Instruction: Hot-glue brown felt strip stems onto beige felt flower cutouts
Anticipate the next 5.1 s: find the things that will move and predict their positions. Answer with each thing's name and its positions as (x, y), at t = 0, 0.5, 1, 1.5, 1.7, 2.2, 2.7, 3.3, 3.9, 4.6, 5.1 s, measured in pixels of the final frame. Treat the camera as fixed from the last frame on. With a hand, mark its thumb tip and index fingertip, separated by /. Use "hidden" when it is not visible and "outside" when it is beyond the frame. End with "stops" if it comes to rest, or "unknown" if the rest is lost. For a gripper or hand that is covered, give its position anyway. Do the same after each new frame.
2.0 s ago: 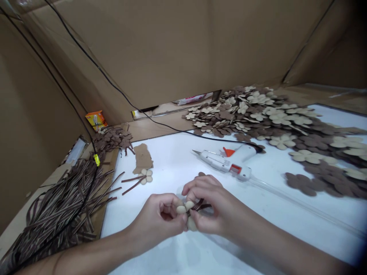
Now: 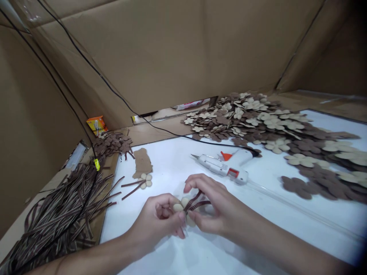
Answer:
beige and brown felt flower with stems: (184, 209) (180, 201) (182, 207) (183, 205) (183, 204) (183, 203) (181, 206) (181, 207) (186, 217) (180, 208) (166, 205)
left hand: (191, 213)/(181, 217) (185, 204)/(182, 205) (180, 203)/(178, 205) (181, 203)/(176, 202) (181, 203)/(175, 203) (184, 205)/(178, 208) (184, 204)/(177, 212) (185, 206)/(175, 215) (187, 221)/(182, 225) (181, 208)/(184, 215) (178, 204)/(171, 213)
right hand: (192, 211)/(188, 198) (189, 200)/(185, 201) (188, 206)/(183, 205) (188, 206)/(184, 206) (187, 203)/(183, 204) (188, 198)/(185, 199) (186, 201)/(186, 208) (186, 199)/(186, 205) (185, 189)/(190, 203) (185, 200)/(180, 207) (187, 204)/(177, 201)

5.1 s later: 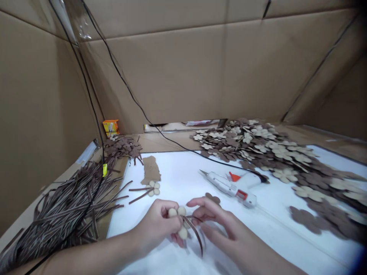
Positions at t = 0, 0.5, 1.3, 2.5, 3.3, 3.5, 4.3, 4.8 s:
beige and brown felt flower with stems: (180, 219) (192, 233) (193, 228) (191, 224) (195, 230) (195, 226) (190, 226) (194, 219)
left hand: (193, 219)/(183, 228) (199, 227)/(196, 238) (198, 223)/(195, 234) (195, 219)/(189, 231) (200, 228)/(193, 239) (197, 224)/(192, 237) (193, 227)/(196, 224) (193, 224)/(194, 201)
right hand: (201, 222)/(191, 217) (197, 219)/(192, 222) (198, 212)/(200, 222) (198, 209)/(199, 216) (200, 211)/(193, 192) (204, 205)/(195, 187) (203, 213)/(190, 201) (201, 214)/(193, 204)

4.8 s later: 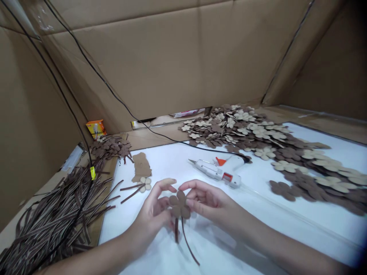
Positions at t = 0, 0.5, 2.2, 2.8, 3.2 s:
beige and brown felt flower with stems: (180, 205) (183, 198) hidden hidden hidden
beige felt flower cutout: hidden hidden hidden (270, 149) (162, 197)
left hand: (178, 211)/(179, 188) (187, 214)/(193, 210) (115, 142)/(115, 142) (133, 183)/(140, 181) (123, 184)/(125, 184)
right hand: (185, 199)/(179, 192) (190, 194)/(181, 186) (296, 147)/(279, 148) (270, 146)/(280, 150) (184, 165)/(180, 159)

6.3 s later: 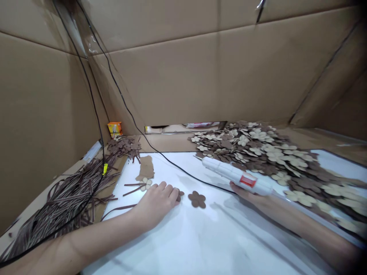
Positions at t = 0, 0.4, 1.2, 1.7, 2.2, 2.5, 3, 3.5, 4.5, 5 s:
white hot glue gun: (238, 176) (239, 174) (239, 174) (234, 197) (226, 207) (222, 207) (223, 210) (223, 210) (221, 207) hidden
two-sided brown and beige felt flower cutout: (197, 199) (197, 199) (201, 199) (174, 213) stops
beige felt flower cutout: (179, 196) (170, 187) (180, 194) stops
pair of brown felt strips: (123, 208) (131, 204) (147, 197) (152, 194) (147, 197) hidden hidden hidden hidden hidden
left hand: (178, 203)/(176, 196) (168, 181)/(162, 193) (192, 204)/(204, 199) (159, 195)/(161, 192) (149, 193)/(149, 192) (169, 210)/(180, 199) stops
right hand: (231, 182)/(223, 180) (234, 182)/(228, 181) (237, 183)/(229, 183) (231, 196)/(220, 188) (225, 205)/(219, 203) (225, 208)/(218, 205) (225, 210)/(221, 210) (223, 209)/(223, 210) (231, 212)/(222, 211) unknown

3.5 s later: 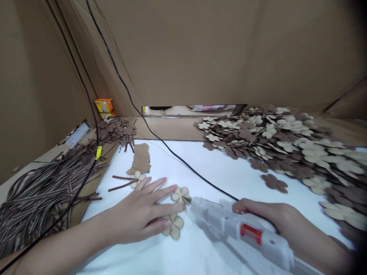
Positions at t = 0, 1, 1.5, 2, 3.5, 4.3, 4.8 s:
white hot glue gun: (238, 226) (235, 219) hidden hidden (239, 187) stops
pair of brown felt strips: hidden hidden hidden hidden (90, 254) (142, 220) (148, 209)
left hand: (168, 222)/(185, 208) (168, 222)/(186, 208) (168, 223)/(185, 208) (162, 208)/(175, 200) (105, 229)/(108, 232) (150, 192)/(147, 198) (158, 195)/(140, 188)
right hand: (238, 224)/(236, 222) (247, 226)/(233, 222) unknown

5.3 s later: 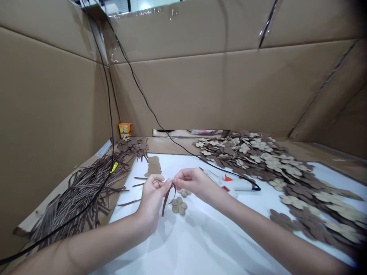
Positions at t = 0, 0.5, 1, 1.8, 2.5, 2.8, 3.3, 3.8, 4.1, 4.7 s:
pair of brown felt strips: (170, 189) (172, 192) (172, 200) (165, 205) (166, 199) (167, 201) (167, 205) stops
left hand: (173, 178)/(164, 181) (175, 183)/(174, 185) (175, 191)/(173, 199) (169, 196)/(168, 201) (168, 193)/(169, 197) (170, 198)/(170, 201) (169, 199)/(171, 203) (171, 202)/(172, 206) (172, 203)/(172, 206) (170, 202)/(171, 209)
right hand: (171, 181)/(175, 185) (172, 177)/(173, 185) (173, 192)/(170, 193) (175, 198)/(173, 204) (177, 183)/(173, 191) (165, 192)/(170, 198) (164, 198)/(170, 201) (165, 200)/(171, 201) (163, 197)/(170, 201) (166, 192)/(168, 198)

